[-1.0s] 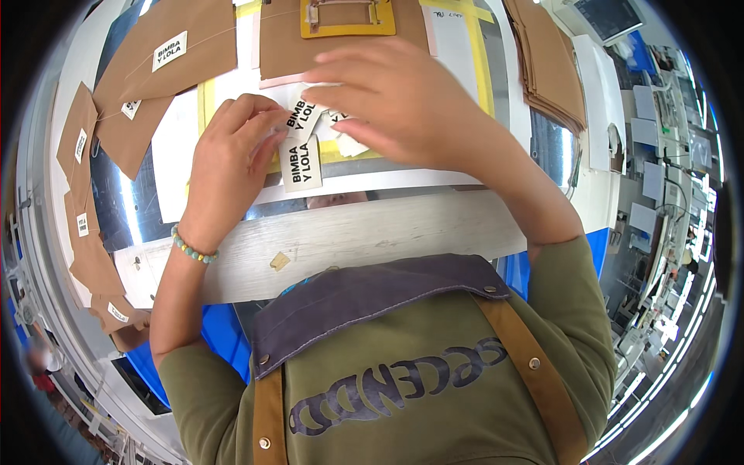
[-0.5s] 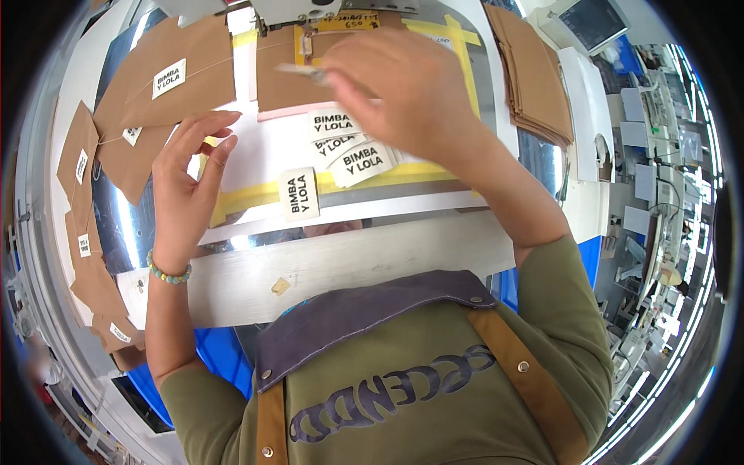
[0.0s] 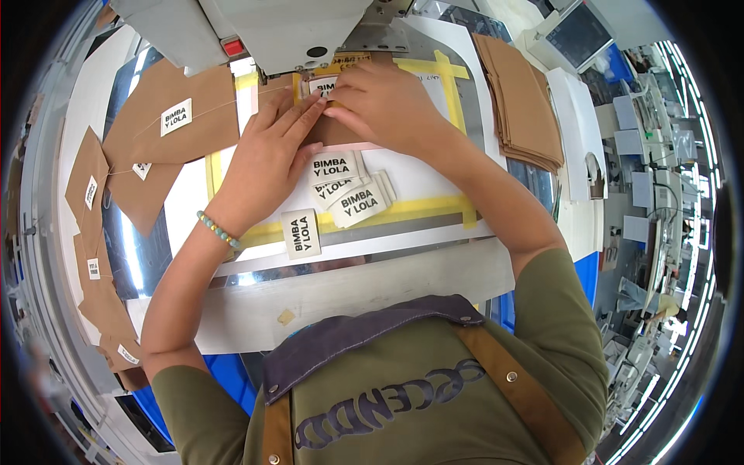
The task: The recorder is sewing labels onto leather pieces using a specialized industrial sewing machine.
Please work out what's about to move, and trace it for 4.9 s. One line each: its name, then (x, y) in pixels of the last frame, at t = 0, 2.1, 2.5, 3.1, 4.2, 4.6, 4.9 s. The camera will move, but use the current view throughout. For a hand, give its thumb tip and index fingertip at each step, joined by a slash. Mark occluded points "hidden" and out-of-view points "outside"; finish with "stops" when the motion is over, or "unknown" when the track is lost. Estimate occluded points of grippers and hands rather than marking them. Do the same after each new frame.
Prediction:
white BIMBA Y LOLA label: (324, 87) (326, 85) (314, 86) (324, 86) (327, 85) (261, 106) (212, 129)
right hand: (336, 111)/(342, 101) (354, 98)/(321, 91) (360, 99)/(334, 86) (445, 63)/(436, 46) (447, 67)/(439, 55) (434, 90)/(425, 79) (385, 162)/(372, 139)

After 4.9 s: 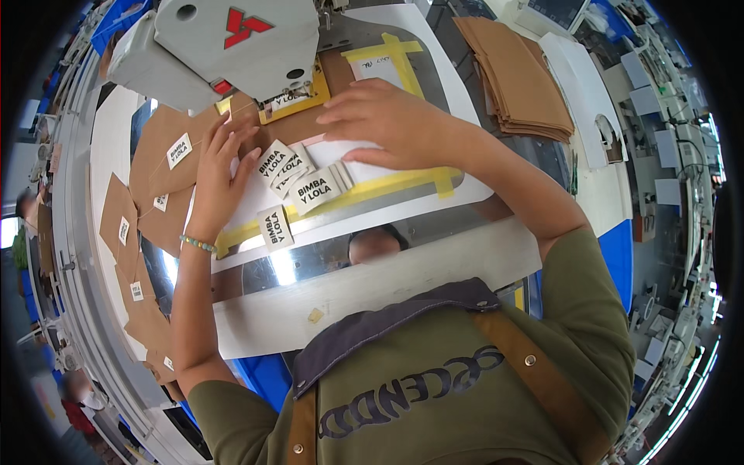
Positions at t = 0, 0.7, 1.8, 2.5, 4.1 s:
white BIMBA Y LOLA label: (274, 228) (274, 228) (294, 240) (332, 198) (332, 198)
brown leather piece: (299, 121) (299, 121) (199, 144) (221, 151) (221, 151)
brown leather piece with label: (173, 151) (173, 151) (171, 215) stops
brown leather piece: (517, 76) (517, 76) (517, 76) (517, 76) (497, 62)
left hand: (255, 151)/(255, 130) (299, 187)/(308, 155) (158, 201)/(163, 181) outside/(393, 429) (235, 176)/(240, 149)
right hand: (349, 155)/(334, 137) (363, 203)/(362, 190) (321, 240)/(312, 238) (415, 164)/(411, 141) (508, 107)/(507, 100)

